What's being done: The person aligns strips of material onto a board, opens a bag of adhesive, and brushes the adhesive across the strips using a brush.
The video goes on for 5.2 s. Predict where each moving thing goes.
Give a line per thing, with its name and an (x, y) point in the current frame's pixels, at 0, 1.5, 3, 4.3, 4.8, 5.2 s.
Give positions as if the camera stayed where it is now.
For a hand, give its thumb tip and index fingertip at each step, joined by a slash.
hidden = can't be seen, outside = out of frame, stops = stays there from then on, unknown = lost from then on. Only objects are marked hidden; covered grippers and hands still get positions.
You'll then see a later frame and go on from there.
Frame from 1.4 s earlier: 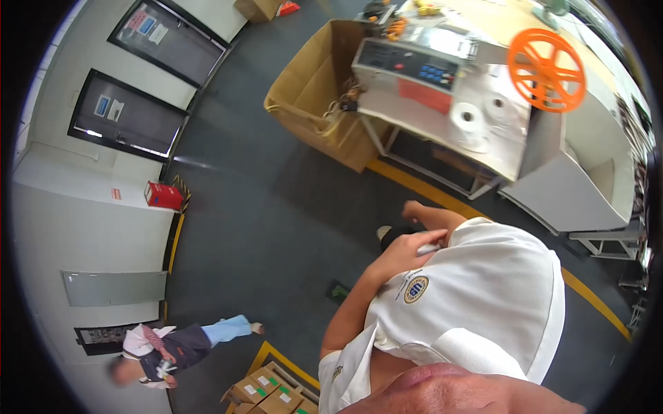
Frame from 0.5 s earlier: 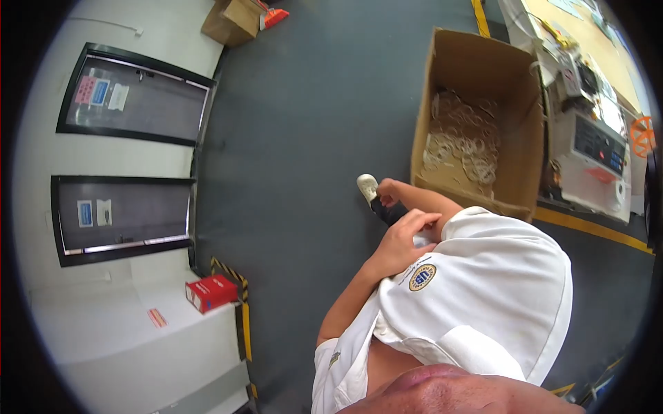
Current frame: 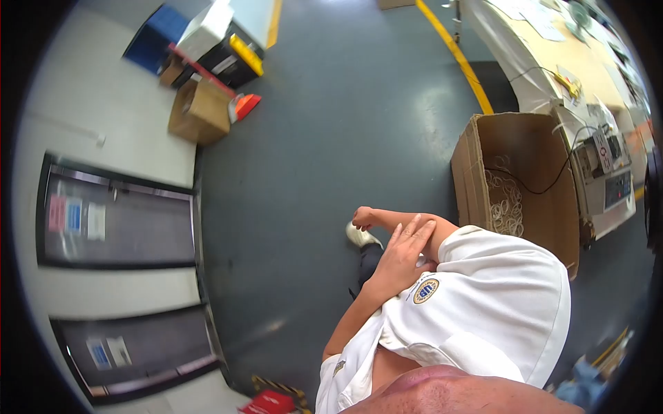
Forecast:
left hand: (430, 263)/(432, 222) outside outside outside outside outside
right hand: (356, 222)/(354, 226) (349, 16)/(349, 18) outside outside outside outside

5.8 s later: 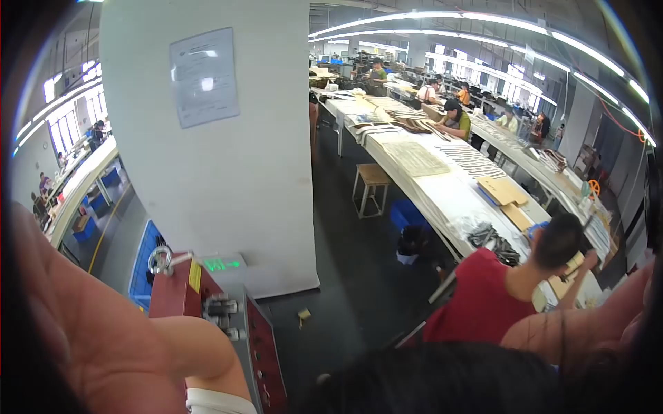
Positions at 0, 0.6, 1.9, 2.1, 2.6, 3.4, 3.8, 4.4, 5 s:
left hand: (198, 304)/(190, 271) (352, 95)/(352, 90) (367, 113)/(367, 112) (370, 147)/(370, 148) (380, 138)/(383, 136) (384, 144)/(387, 143) (392, 139)/(393, 141) (392, 135)/(392, 137) (386, 129)/(385, 125)
right hand: (506, 338)/(510, 319) (449, 125)/(449, 117) (401, 145)/(401, 146) (389, 156)/(389, 157) (388, 154)/(388, 156) (415, 171)/(419, 175) (421, 174)/(424, 179) (419, 168)/(422, 173) (419, 171)/(423, 173)

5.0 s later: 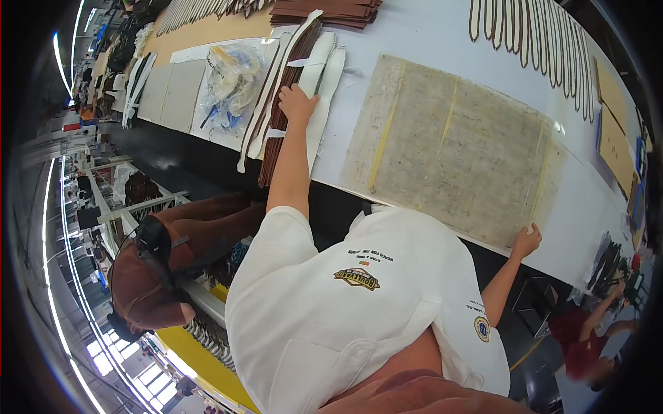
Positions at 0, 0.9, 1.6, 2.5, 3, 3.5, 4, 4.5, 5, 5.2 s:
stack of white strips: (309, 85) (309, 92) (478, 144) (451, 185) (453, 186) (450, 183) (455, 188) stops
white strip with brown back: hidden hidden hidden hidden hidden hidden hidden (460, 184) (486, 130) (477, 112)
left hand: (316, 99)/(295, 89) (317, 96)/(297, 81) (434, 176)/(466, 134) (382, 152)/(383, 137) (387, 158)/(395, 145) (381, 168)/(384, 160) (399, 171)/(409, 158) (398, 173)/(409, 156) (475, 145)/(475, 135) (417, 95)/(417, 90)
right hand: (526, 229)/(532, 225) (515, 222)/(515, 223) (502, 148)/(479, 117) (501, 214)/(502, 213) (510, 226)/(526, 224) (503, 230)/(512, 219) (505, 234)/(513, 227) (530, 223)/(529, 218) (539, 125)/(537, 118) (544, 131)/(542, 127)

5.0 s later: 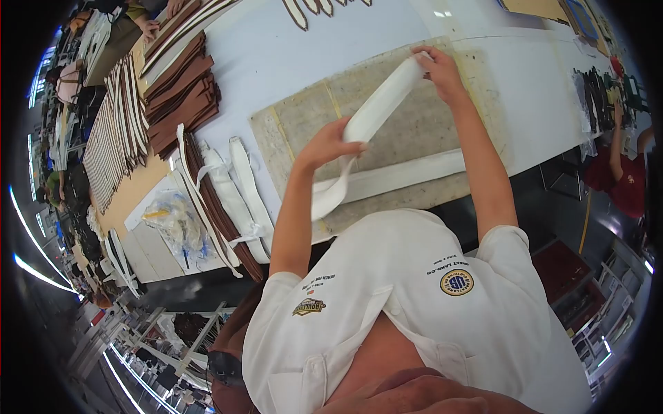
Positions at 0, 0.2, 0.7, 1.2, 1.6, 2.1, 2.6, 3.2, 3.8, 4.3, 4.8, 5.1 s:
white strip with brown back: (375, 109) (358, 95) (353, 82) stops
white strip with brown back: hidden hidden hidden hidden hidden hidden (392, 183) (385, 173) (358, 105) (356, 101) stops
left hand: (364, 148)/(363, 130) (291, 140)/(290, 131) (269, 116)/(262, 114) (356, 179)/(354, 157) (360, 196)/(365, 180) (362, 195)/(362, 178) (353, 209)/(354, 202) (305, 203)/(299, 204) (273, 149)/(268, 147) (268, 140)/(264, 141) (323, 162)/(316, 143) (364, 193)/(364, 175)
right hand: (418, 56)/(412, 51) (434, 49)/(430, 46) (437, 49)/(442, 41) (475, 140)/(476, 132) (475, 164)/(481, 148) (474, 165)/(477, 151) (478, 166)/(480, 156) (426, 182)/(425, 169) (447, 71)/(448, 69) (444, 70)/(447, 70) (462, 102)/(463, 95) (460, 175)/(462, 158)

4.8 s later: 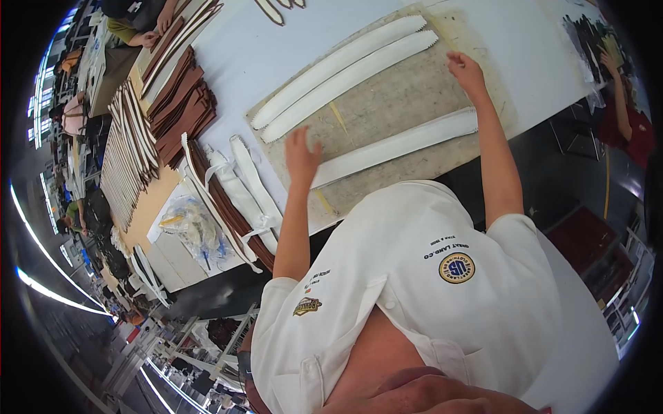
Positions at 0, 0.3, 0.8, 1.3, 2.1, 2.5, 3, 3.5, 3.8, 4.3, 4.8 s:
white strip with brown back: hidden hidden (401, 149) (369, 117) (372, 117) (375, 117) (367, 111) (357, 98) (359, 96) (359, 94) (354, 92)
left hand: (317, 144)/(306, 127) (363, 169)/(359, 151) (342, 187)/(340, 179) (296, 165)/(289, 152) (302, 169)/(295, 158) (302, 169)/(293, 157) (289, 164)/(284, 159) (275, 144)/(273, 147) (274, 143)/(271, 147) (274, 146)/(271, 147) (287, 163)/(272, 158)
right hand: (448, 62)/(448, 56) (461, 138)/(459, 120) (469, 131)/(469, 119) (447, 81)/(444, 70) (452, 88)/(448, 78) (456, 94)/(456, 89) (451, 61)/(452, 59) (438, 54)/(440, 53) (438, 51)/(440, 53) (437, 53)/(438, 54) (451, 68)/(462, 56)

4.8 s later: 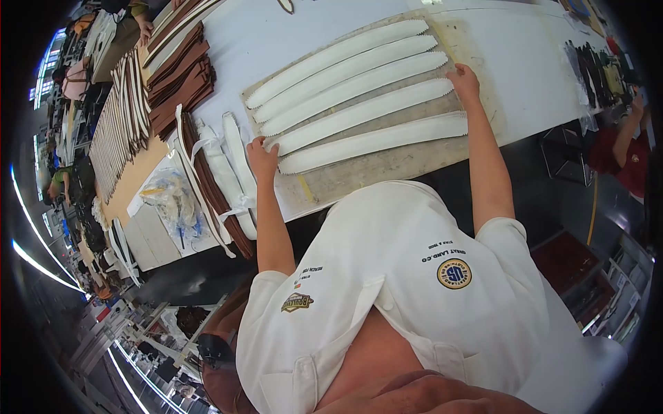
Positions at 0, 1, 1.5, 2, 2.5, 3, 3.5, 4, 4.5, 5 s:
stack of white strips: (375, 141) (375, 141) (377, 140) (382, 141) (379, 160) stops
white strip with brown back: hidden hidden hidden hidden hidden (367, 185) (367, 165) (362, 126) stops
left hand: (274, 145)/(261, 138) (275, 143)/(268, 146) (310, 168)/(298, 153) (312, 179)/(303, 169) (299, 202)/(293, 190) (298, 215)/(298, 214) (290, 202)/(284, 198) (279, 162)/(274, 164) stops
right hand: (447, 73)/(459, 64) (445, 71)/(451, 66) (451, 126)/(449, 108) (459, 128)/(459, 114) (451, 137)/(451, 122) (451, 143)/(444, 131) (456, 132)/(459, 128) (449, 91)/(452, 86) stops

